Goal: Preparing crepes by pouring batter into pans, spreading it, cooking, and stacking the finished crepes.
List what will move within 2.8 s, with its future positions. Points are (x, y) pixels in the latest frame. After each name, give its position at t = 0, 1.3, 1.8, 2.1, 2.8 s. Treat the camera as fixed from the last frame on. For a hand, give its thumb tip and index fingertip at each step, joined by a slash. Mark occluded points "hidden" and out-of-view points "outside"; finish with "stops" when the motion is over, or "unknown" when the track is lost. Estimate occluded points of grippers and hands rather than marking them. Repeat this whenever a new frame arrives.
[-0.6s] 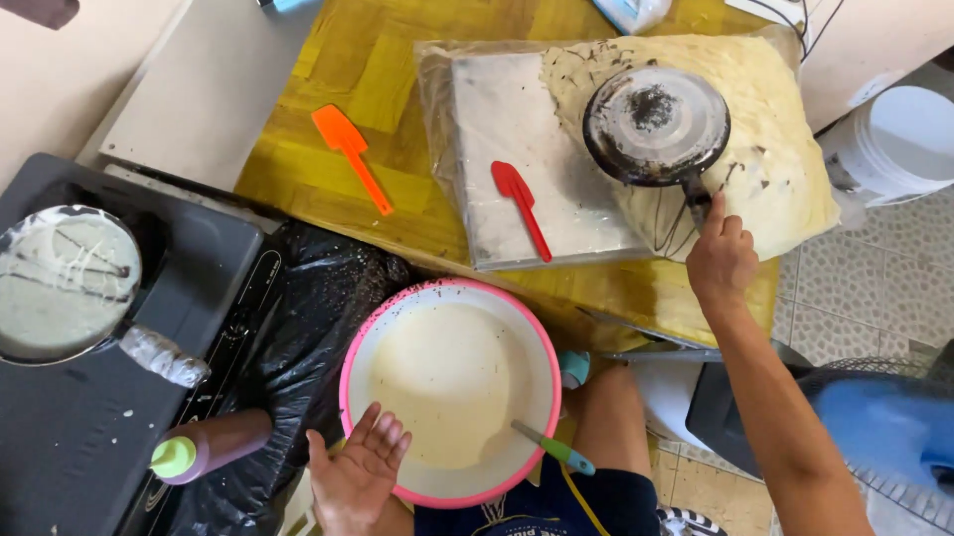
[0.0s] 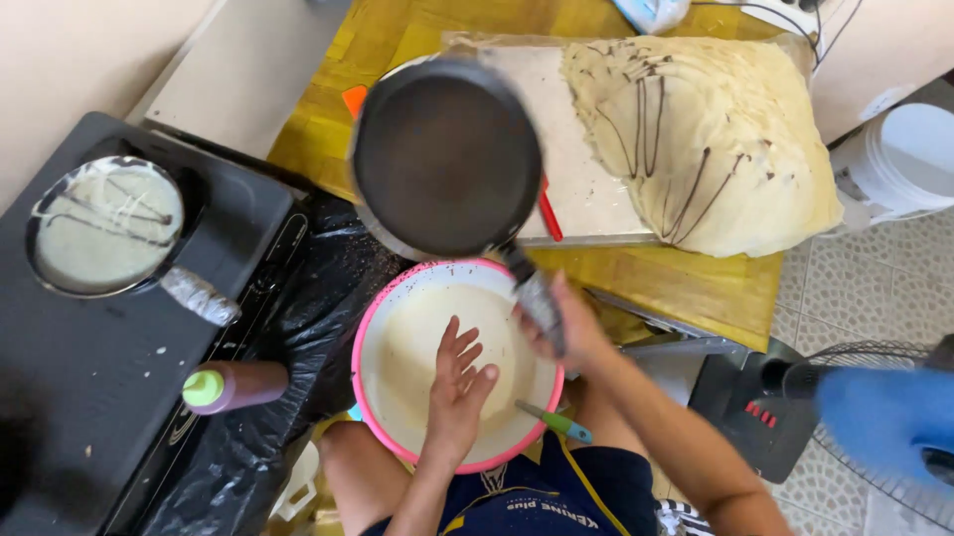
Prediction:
black crepe pan with wrapped handle: (447, 158) (495, 402) (473, 388) (180, 466) (393, 394)
chocolate squeeze bottle with green cap: (236, 386) (560, 401) (567, 382) (336, 354) (239, 389)
left hand: (487, 371)/(459, 327) (474, 501)/(471, 523) (451, 499)/(454, 518) outside (391, 509)/outside
right hand: (559, 277)/(515, 309) (559, 425)/(556, 373) (530, 403)/(560, 339) (330, 379)/(346, 308) (574, 401)/(575, 408)

